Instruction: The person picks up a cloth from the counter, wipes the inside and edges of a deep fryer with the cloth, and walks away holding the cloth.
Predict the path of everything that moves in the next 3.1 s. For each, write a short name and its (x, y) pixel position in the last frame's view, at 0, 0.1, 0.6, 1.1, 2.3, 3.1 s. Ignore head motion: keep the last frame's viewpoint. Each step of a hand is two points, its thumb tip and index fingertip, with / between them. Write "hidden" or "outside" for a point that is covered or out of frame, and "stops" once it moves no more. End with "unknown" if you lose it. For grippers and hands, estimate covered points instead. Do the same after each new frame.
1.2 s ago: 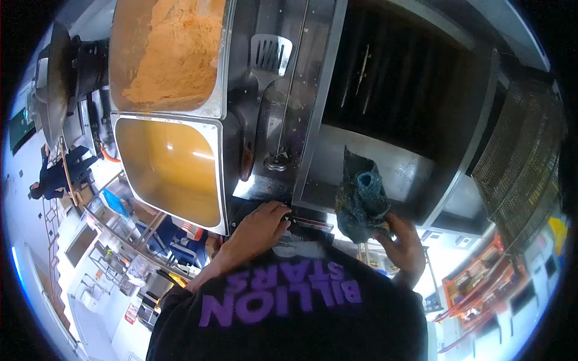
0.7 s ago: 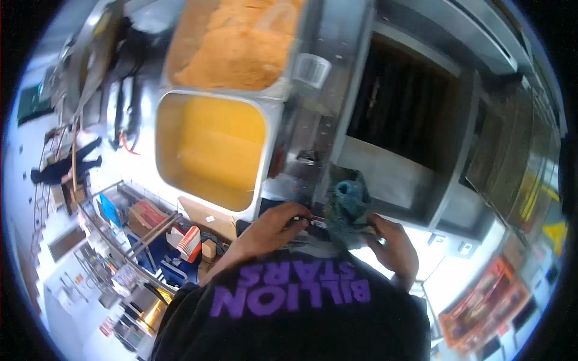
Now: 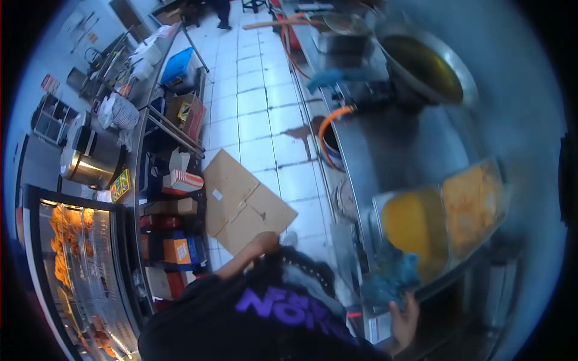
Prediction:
blue-green cloth: (391, 275) (351, 239) (251, 150) (232, 79) (248, 30) hidden
left hand: (283, 244)/(273, 245) (257, 236)/(250, 238) (221, 201)/(221, 202) (209, 169)/(210, 174) (195, 47)/(196, 51) (192, 9)/(193, 10)
right hand: (391, 306)/(403, 293) (356, 267)/(366, 252) (258, 160)/(267, 151) (233, 81)/(241, 80) (248, 29)/(252, 29) (237, 14)/(240, 15)

